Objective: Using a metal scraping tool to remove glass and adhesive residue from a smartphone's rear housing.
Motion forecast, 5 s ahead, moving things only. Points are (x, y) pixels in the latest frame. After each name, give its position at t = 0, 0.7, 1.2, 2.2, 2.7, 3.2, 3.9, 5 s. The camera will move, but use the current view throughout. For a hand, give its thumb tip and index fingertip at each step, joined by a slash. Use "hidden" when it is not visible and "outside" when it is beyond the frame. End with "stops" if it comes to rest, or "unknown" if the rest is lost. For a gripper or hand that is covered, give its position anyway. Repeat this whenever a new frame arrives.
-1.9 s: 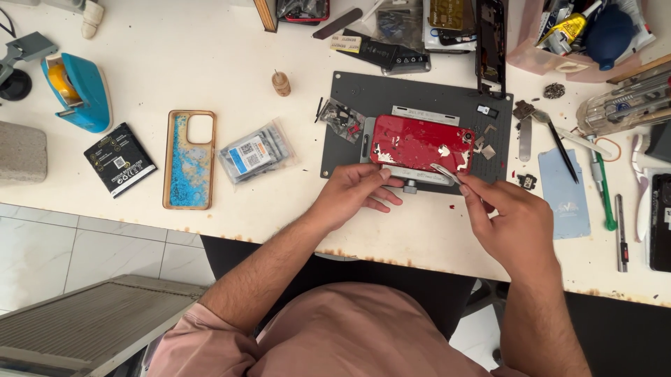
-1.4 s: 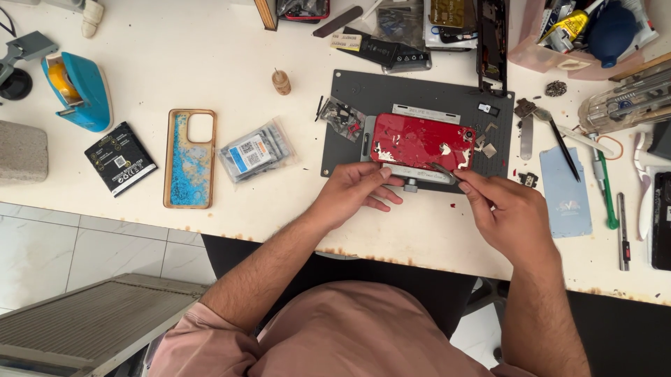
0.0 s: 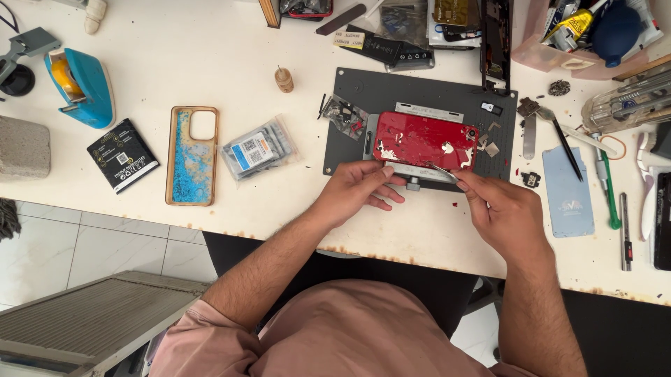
right hand: (471, 183)/(457, 172) (460, 184)/(455, 178) (458, 184)/(454, 177) (457, 186)/(451, 178) (464, 185)/(459, 177) (466, 185)/(463, 178) (463, 183)/(459, 178) (461, 181)/(456, 175)

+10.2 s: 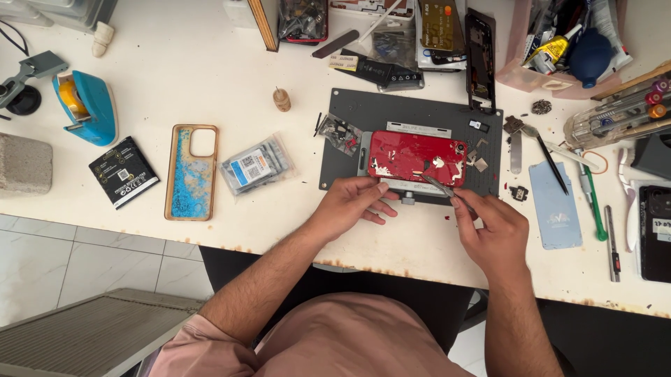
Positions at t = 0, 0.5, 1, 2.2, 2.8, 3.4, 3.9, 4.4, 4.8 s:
metal scraping tool: (452, 194) (450, 193) (444, 198) (437, 198) stops
right hand: (456, 198)/(456, 193) (455, 198)/(455, 193) (447, 204)/(450, 199) (443, 209)/(444, 201) (442, 209)/(444, 200) (442, 209)/(445, 200) (439, 213)/(442, 201) (437, 217)/(441, 203) (445, 217)/(437, 204)

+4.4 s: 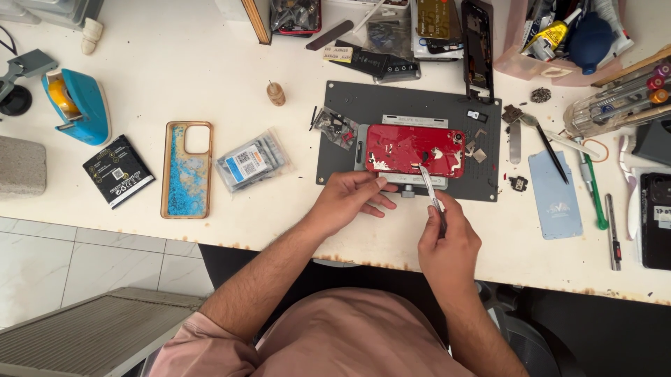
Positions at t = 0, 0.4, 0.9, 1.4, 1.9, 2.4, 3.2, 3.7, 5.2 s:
metal scraping tool: (433, 196) (434, 196) (440, 194) (435, 194) (435, 195) (446, 191) (423, 163) (449, 164) (419, 150)
right hand: (435, 210)/(439, 196) (443, 209)/(435, 196) (448, 207)/(444, 195) (440, 206)/(439, 193) (440, 210)/(438, 194) (451, 211)/(446, 194) (426, 169)/(425, 163) (436, 177)/(440, 174) (415, 164)/(418, 153)

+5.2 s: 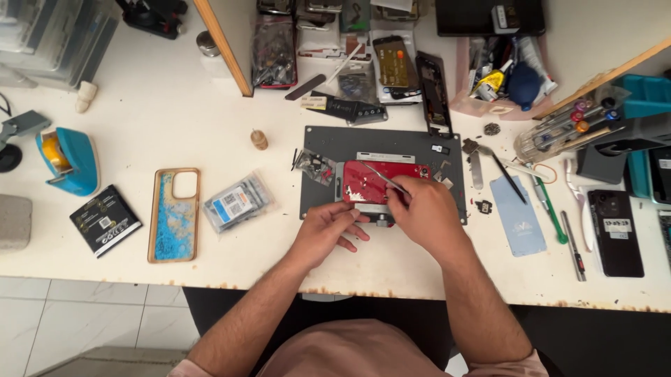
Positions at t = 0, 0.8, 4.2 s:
metal scraping tool: (391, 182) (423, 224) (311, 212)
left hand: (358, 213)/(364, 209) (340, 239)/(354, 238) (325, 213)/(347, 213)
right hand: (389, 195)/(391, 186) (419, 241)/(418, 210) (622, 56)/(646, 11)

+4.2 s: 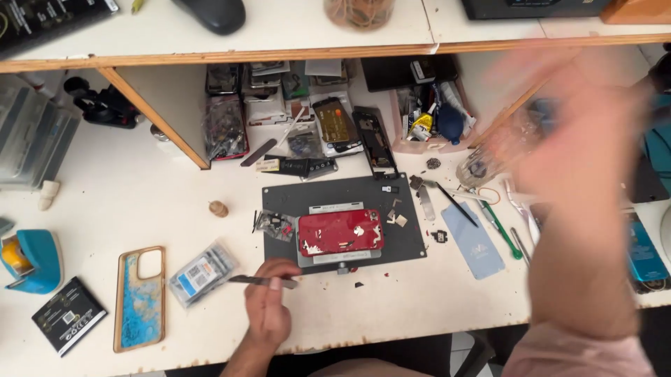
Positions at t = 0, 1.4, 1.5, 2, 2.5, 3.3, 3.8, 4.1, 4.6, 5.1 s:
metal scraping tool: (262, 281) (379, 251) stops
left hand: (274, 280)/(299, 274) (301, 244)/(294, 217) (308, 251)/(296, 215) (330, 271)/(311, 215) (329, 270)/(310, 215) (330, 271)/(314, 217) (333, 270)/(315, 217) (332, 269)/(316, 218) (334, 274)/(320, 212) (326, 268)/(313, 197)
right hand: (497, 107)/(501, 73) (388, 259)/(384, 249) (389, 259)/(384, 248) (388, 256)/(385, 249) (389, 256)/(385, 248) (388, 257)/(384, 248) (387, 256)/(383, 248) (389, 254)/(384, 249) (385, 254)/(382, 248) (389, 257)/(391, 252)

